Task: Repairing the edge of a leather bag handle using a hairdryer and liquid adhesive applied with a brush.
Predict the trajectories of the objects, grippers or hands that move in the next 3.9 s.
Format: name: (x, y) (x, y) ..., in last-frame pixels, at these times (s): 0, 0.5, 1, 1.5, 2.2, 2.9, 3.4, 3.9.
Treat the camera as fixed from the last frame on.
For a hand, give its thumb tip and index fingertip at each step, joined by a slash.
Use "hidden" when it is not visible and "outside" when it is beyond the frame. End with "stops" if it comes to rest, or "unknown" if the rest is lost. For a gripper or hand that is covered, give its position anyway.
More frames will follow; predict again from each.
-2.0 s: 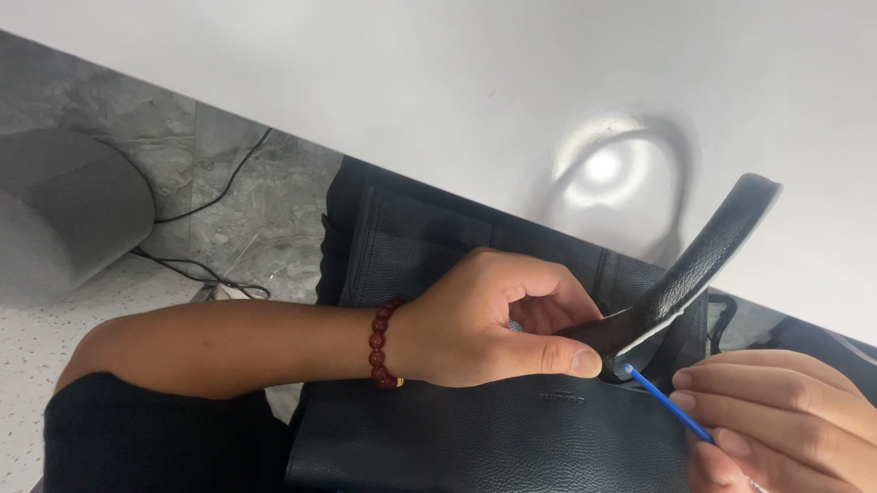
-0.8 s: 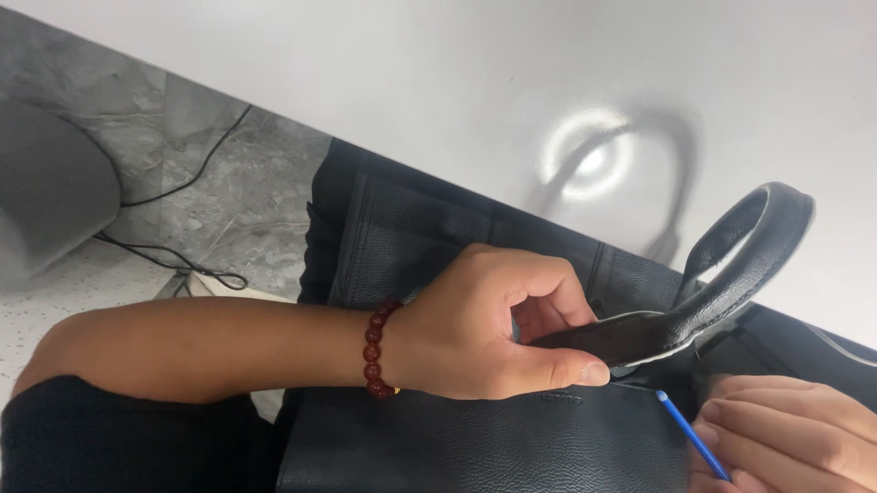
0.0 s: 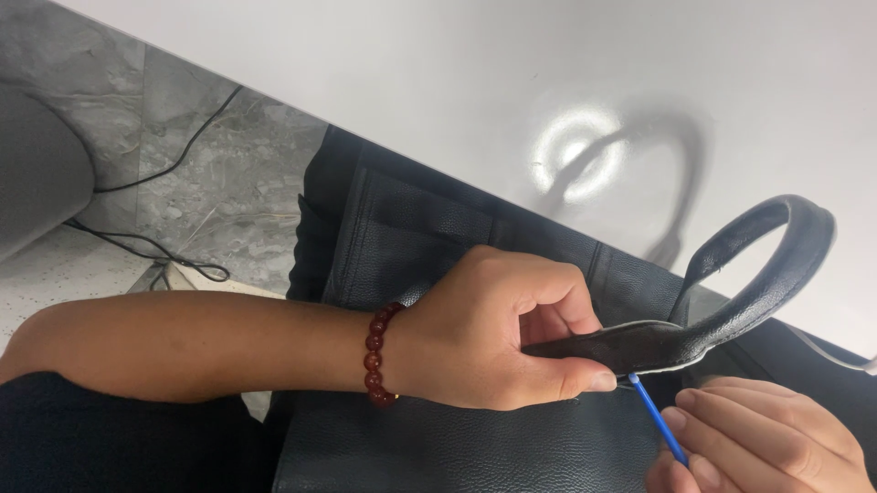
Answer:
black leather handbag: (514, 408) (517, 410) (519, 410) (520, 409) (573, 386) (585, 379) (558, 384) (541, 393)
blue-handled brush: (676, 449) (677, 453) (679, 440) (695, 444) outside outside (781, 437) (689, 431)
left hand: (604, 390)/(576, 351) (601, 389)/(573, 349) (603, 388)/(575, 348) (602, 385)/(574, 347) (585, 370)/(563, 341) (579, 355)/(554, 332) (600, 358)/(575, 327) (601, 365)/(569, 331)
right hand: (651, 436)/(684, 431) (657, 432)/(696, 432) (667, 427)/(702, 431) (676, 428)/(714, 434) outside outside (807, 436)/(826, 421) (672, 428)/(716, 433)

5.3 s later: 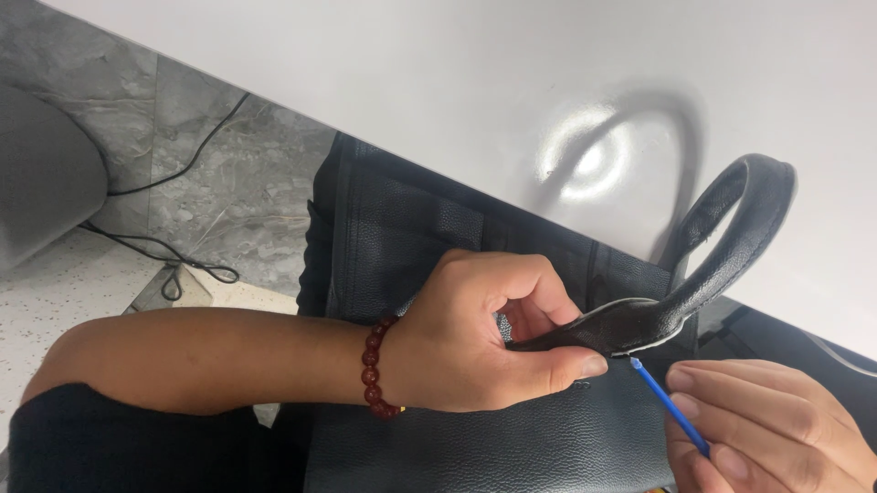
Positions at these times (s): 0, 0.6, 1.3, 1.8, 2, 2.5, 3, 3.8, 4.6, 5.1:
black leather handbag: (528, 401) (528, 402) (527, 402) (531, 401) (531, 401) (532, 402) (532, 402) (533, 402) (553, 406) (564, 393)
blue-handled brush: (692, 434) (686, 429) (676, 432) (681, 432) (682, 433) (686, 436) (691, 434) (697, 434) (796, 444) (773, 447)
left hand: (593, 372)/(561, 341) (592, 372)/(560, 343) (591, 371)/(560, 342) (591, 374)/(565, 339) (591, 375)/(566, 339) (591, 374)/(568, 341) (593, 373)/(570, 339) (591, 375)/(569, 341) (574, 366)/(603, 324) (590, 357)/(600, 337)
right hand: (679, 436)/(717, 428) (667, 428)/(711, 425) (661, 432)/(697, 429) (667, 430)/(699, 431) (666, 429)/(703, 432) (668, 430)/(702, 432) (678, 432)/(716, 434) (679, 436)/(720, 432) (799, 425)/(794, 426) (767, 452)/(830, 433)

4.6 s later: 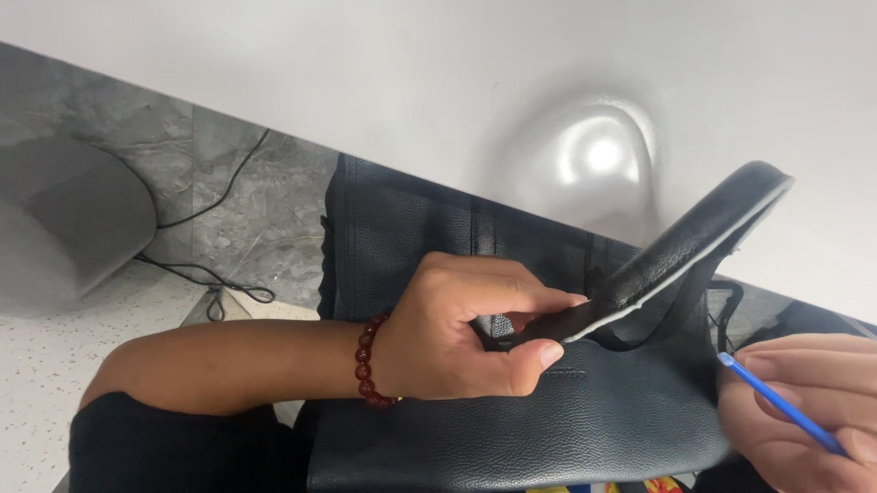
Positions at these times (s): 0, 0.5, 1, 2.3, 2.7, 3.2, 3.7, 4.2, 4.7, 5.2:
black leather handbag: (528, 390) (537, 378) (537, 376) (498, 399) (538, 360) (580, 345) (606, 333) (615, 347) (584, 354) (544, 355)
blue-handled brush: (815, 431) (766, 429) (695, 409) (646, 440) outside outside outside outside outside outside
left hand: (546, 351)/(573, 309) (557, 340)/(575, 323) (557, 336)/(580, 325) (567, 374)/(548, 329) (559, 360)/(550, 319) (546, 337)/(541, 302) (532, 316)/(535, 284) (549, 318)/(548, 287) (556, 319)/(560, 282) (577, 352)/(565, 293)
right hand: (817, 411)/(811, 412) (754, 431)/(812, 406) (670, 429)/(704, 397) (660, 432)/(679, 413) outside outside outside outside (637, 325)/(632, 301) (604, 316)/(580, 284)

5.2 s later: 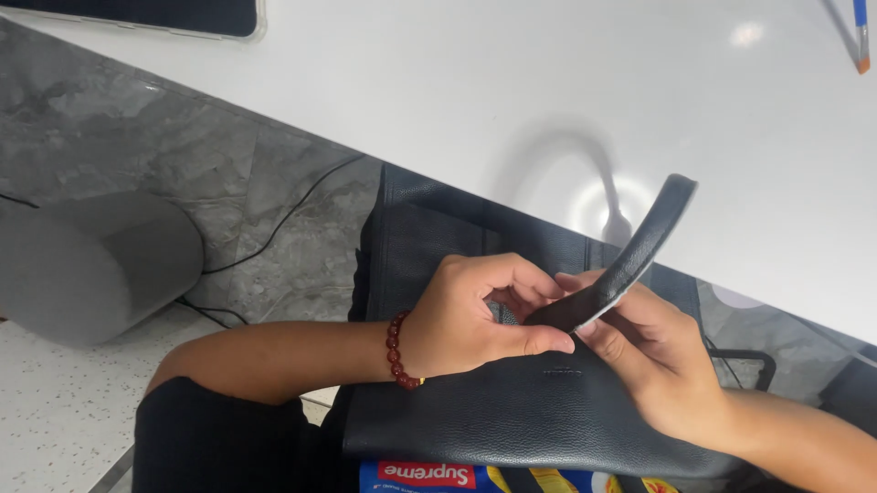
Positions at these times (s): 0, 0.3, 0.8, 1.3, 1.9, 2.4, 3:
black leather handbag: (537, 359) (527, 355) (519, 354) (521, 337) (536, 336) (535, 329) (509, 311)
left hand: (562, 348)/(551, 300) (547, 376)/(519, 323) (524, 316)/(517, 321) (491, 248)/(477, 269) outside (580, 100)/(561, 81) (553, 395)/(564, 384)
right hand: (588, 328)/(567, 302) (585, 352)/(571, 328) (584, 430)/(587, 397) (585, 424)/(591, 398) (590, 392)/(591, 376) (622, 402)/(631, 381) (614, 440)/(621, 399)

